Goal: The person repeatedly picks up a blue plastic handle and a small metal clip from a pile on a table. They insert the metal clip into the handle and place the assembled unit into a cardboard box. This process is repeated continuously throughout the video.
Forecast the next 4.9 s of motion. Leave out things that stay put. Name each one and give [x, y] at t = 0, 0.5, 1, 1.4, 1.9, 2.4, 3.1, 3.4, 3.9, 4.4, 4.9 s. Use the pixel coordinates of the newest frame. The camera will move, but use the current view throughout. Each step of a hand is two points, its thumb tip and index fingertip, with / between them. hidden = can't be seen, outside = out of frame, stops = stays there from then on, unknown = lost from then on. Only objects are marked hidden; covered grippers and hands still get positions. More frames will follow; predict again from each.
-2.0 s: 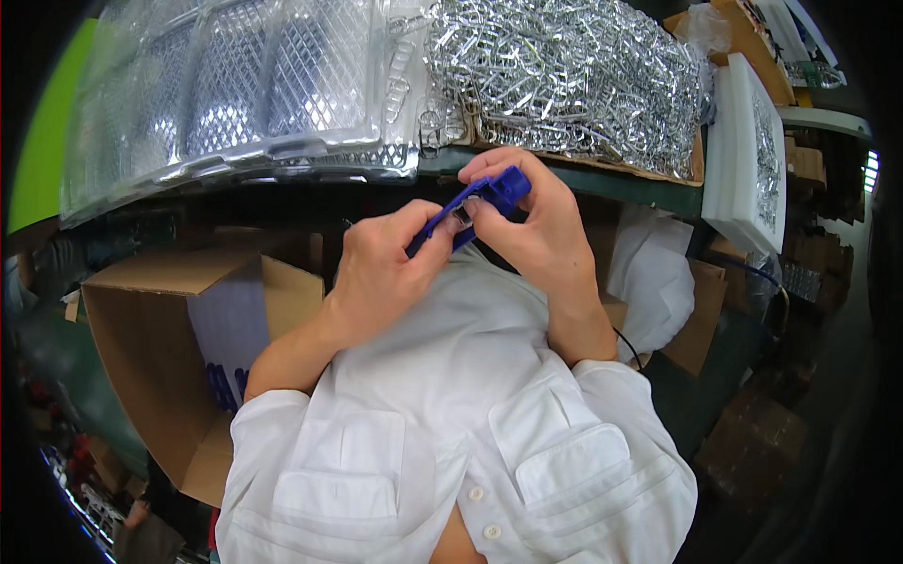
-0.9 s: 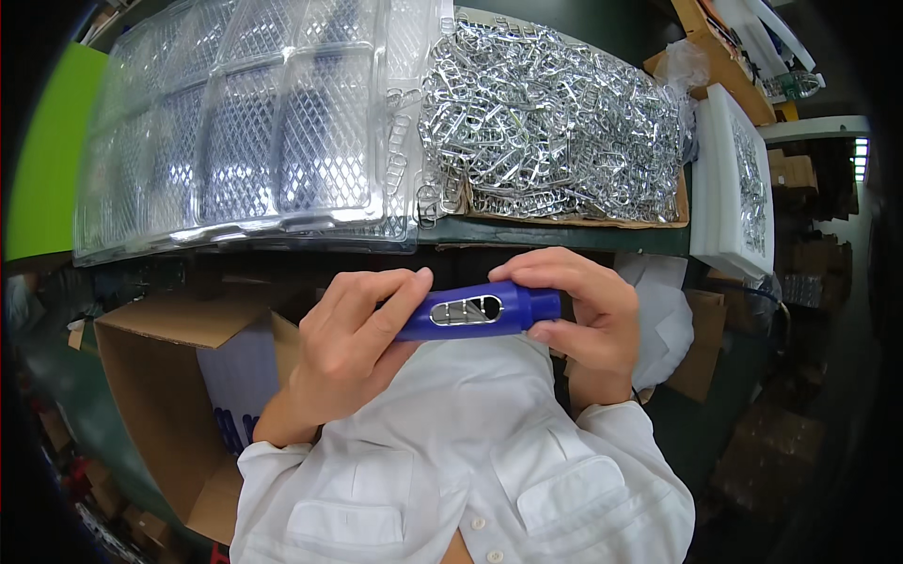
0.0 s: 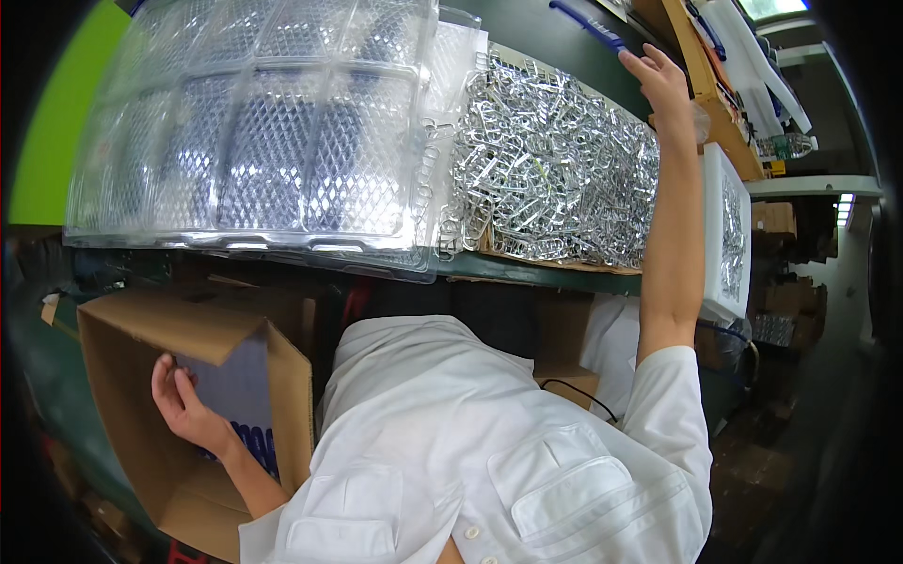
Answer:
blue plastic handle: [590, 24] [533, 39] stops
blue plastic handle: hidden hidden hidden [252, 442] [232, 360] [237, 353] [327, 326] [460, 322] [458, 308] [475, 296] [473, 292]
small chrome metal clip: hidden hidden hidden hidden [472, 153] [518, 190] [530, 300] [472, 319] [460, 311] [469, 299] [476, 297]
left hand: [172, 378]/[161, 363] [250, 452]/[243, 446] [276, 455]/[260, 449] [265, 441]/[252, 432] [236, 375]/[228, 361] [238, 350]/[226, 357] [297, 364]/[324, 309] [427, 353]/[460, 310] [438, 331]/[452, 303] [445, 313]/[452, 300] [446, 306]/[455, 298]
right hand: [631, 55]/[637, 47] [448, 185]/[442, 164] [478, 152]/[461, 125] [465, 151]/[461, 134] [480, 147]/[487, 135] [529, 189]/[532, 176] [542, 281]/[553, 264] [498, 304]/[505, 296] [486, 292]/[501, 281] [493, 287]/[516, 239] [502, 288]/[507, 276]

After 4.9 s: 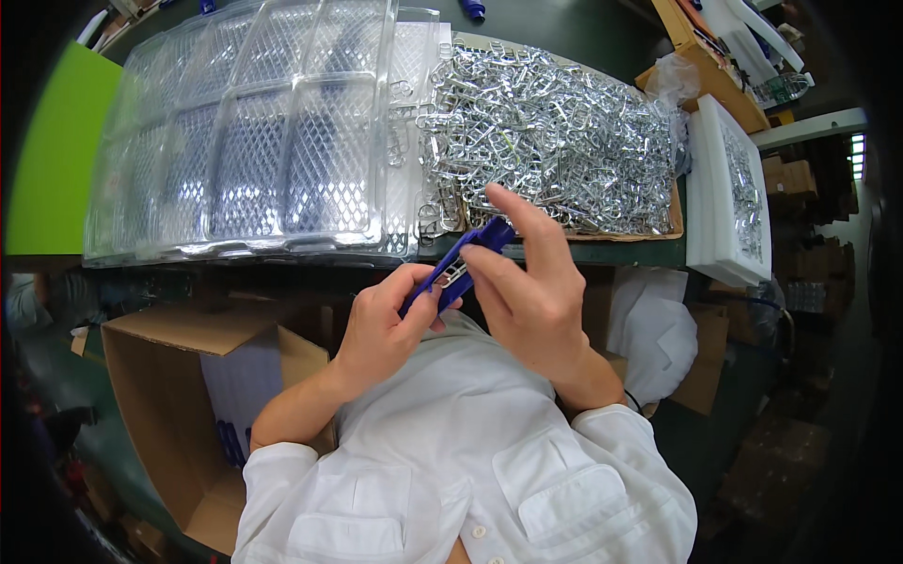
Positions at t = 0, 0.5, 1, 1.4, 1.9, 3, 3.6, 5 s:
blue plastic handle: [454, 271] [445, 254] [447, 254] [450, 265] [447, 270] [452, 274] [453, 269] [455, 279]
small chrome metal clip: [453, 274] [460, 258] [453, 253] [444, 267] [443, 272] [452, 275] stops
left hand: [432, 288]/[443, 281] [424, 282]/[438, 261] [426, 286]/[442, 257] [432, 291]/[448, 264] [429, 291]/[448, 272] [431, 295]/[449, 271] [446, 281]/[442, 282] [438, 292]/[449, 281]
right hand: [481, 263]/[480, 248] [494, 264]/[496, 254] [481, 256]/[476, 242] [469, 252]/[470, 242] [464, 253]/[466, 243] [475, 252]/[474, 244] [468, 257]/[485, 234] [482, 241]/[467, 236]

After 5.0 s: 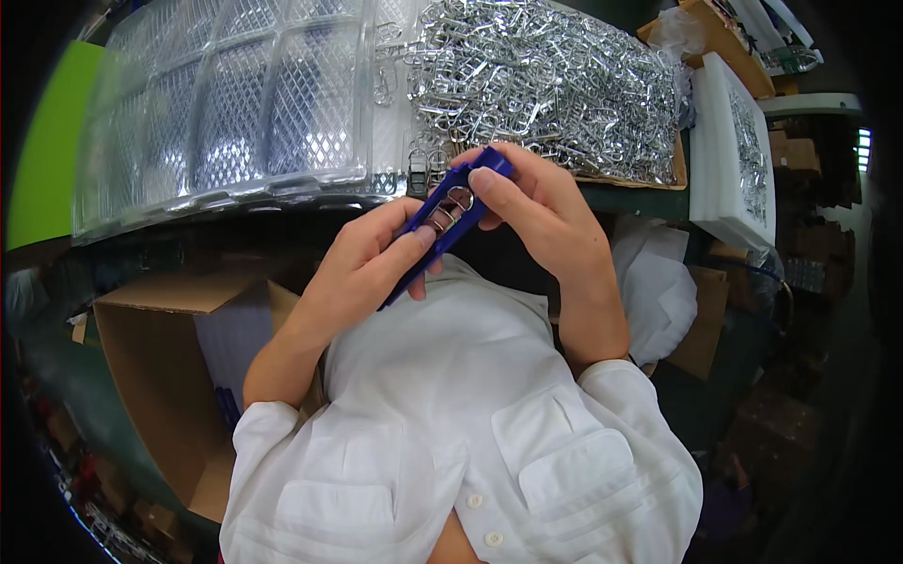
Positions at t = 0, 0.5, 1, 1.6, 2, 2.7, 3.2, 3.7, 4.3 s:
blue plastic handle: hidden hidden hidden [265, 412] [243, 339] [238, 351] [287, 299] [391, 269] [414, 241]
small chrome metal clip: hidden [437, 220] [460, 230] [448, 227] [445, 230] [478, 247] [457, 281] [387, 269] [412, 248]
left hand: [426, 233]/[439, 222] [157, 320]/[149, 300] [239, 392]/[237, 389] [282, 415]/[264, 402] [264, 357]/[254, 341] [235, 352]/[236, 349] [255, 336]/[283, 279] [363, 309]/[396, 258] [391, 266]/[396, 257]
right hand: [473, 175]/[457, 172] outside [481, 228]/[466, 216] [459, 226]/[456, 216] [474, 233]/[467, 224] [489, 239]/[490, 228] [463, 262]/[460, 241] [413, 246]/[413, 239] [421, 231]/[427, 194]

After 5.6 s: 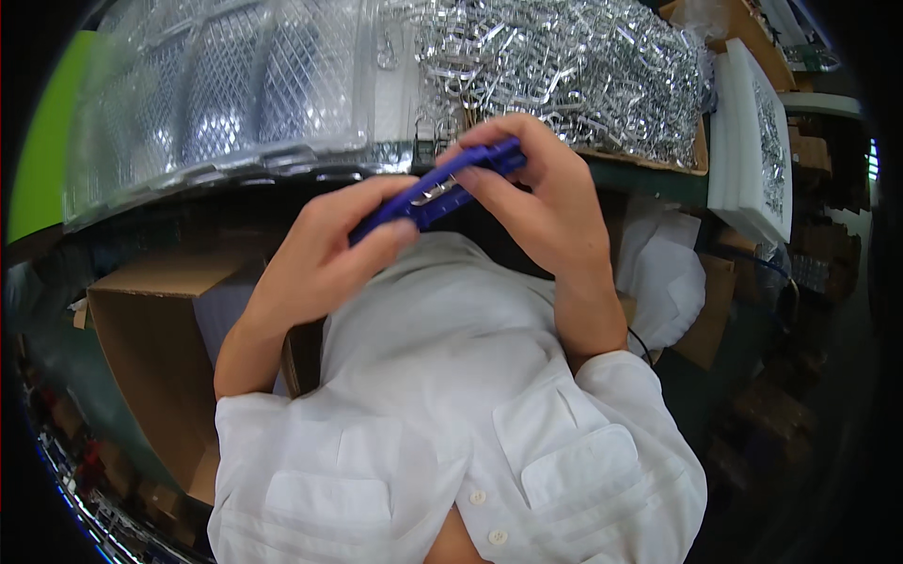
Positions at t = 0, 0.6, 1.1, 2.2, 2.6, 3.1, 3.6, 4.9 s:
blue plastic handle: [437, 190] [428, 217] [433, 220] [456, 217] [465, 223] [473, 218] [492, 218] [510, 211]
small chrome metal clip: [435, 192] [439, 217] [443, 216] [459, 232] [465, 239] [477, 231] [491, 225] hidden
left hand: [407, 225]/[420, 192] [380, 259]/[373, 186] [396, 278]/[409, 228] [432, 255]/[432, 222] [440, 249]/[438, 221] [441, 230]/[443, 211] [467, 226]/[463, 214] [496, 214]/[506, 189]
right hand: [466, 180]/[464, 150] [489, 246]/[473, 162] [490, 235]/[475, 165] [477, 245]/[470, 155] [467, 249]/[476, 191] [478, 242]/[490, 194] [509, 251]/[507, 190] [505, 207]/[469, 197]

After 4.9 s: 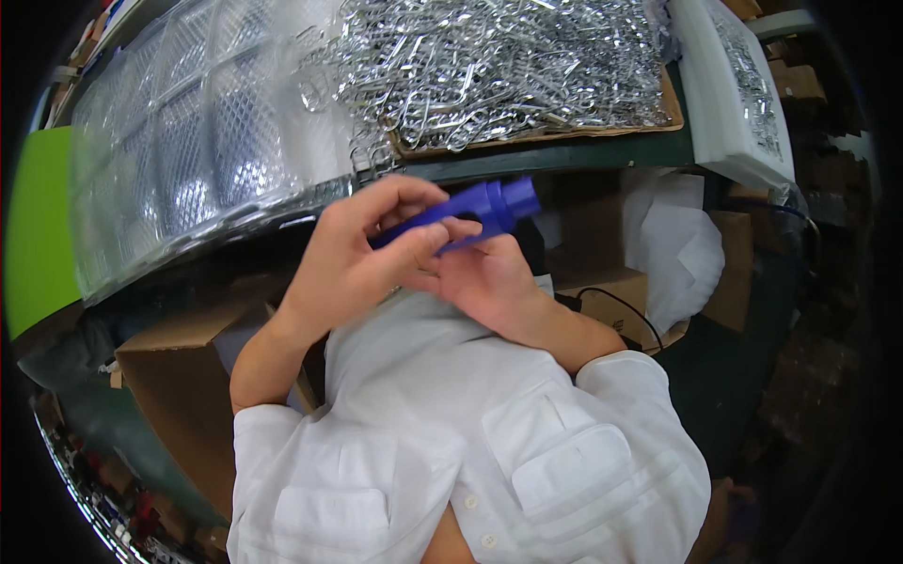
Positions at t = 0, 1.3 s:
blue plastic handle: [451, 221] [313, 218]
left hand: [427, 231]/[436, 203] [266, 220]/[316, 180]
right hand: [453, 217]/[416, 215] [741, 112]/[741, 100]

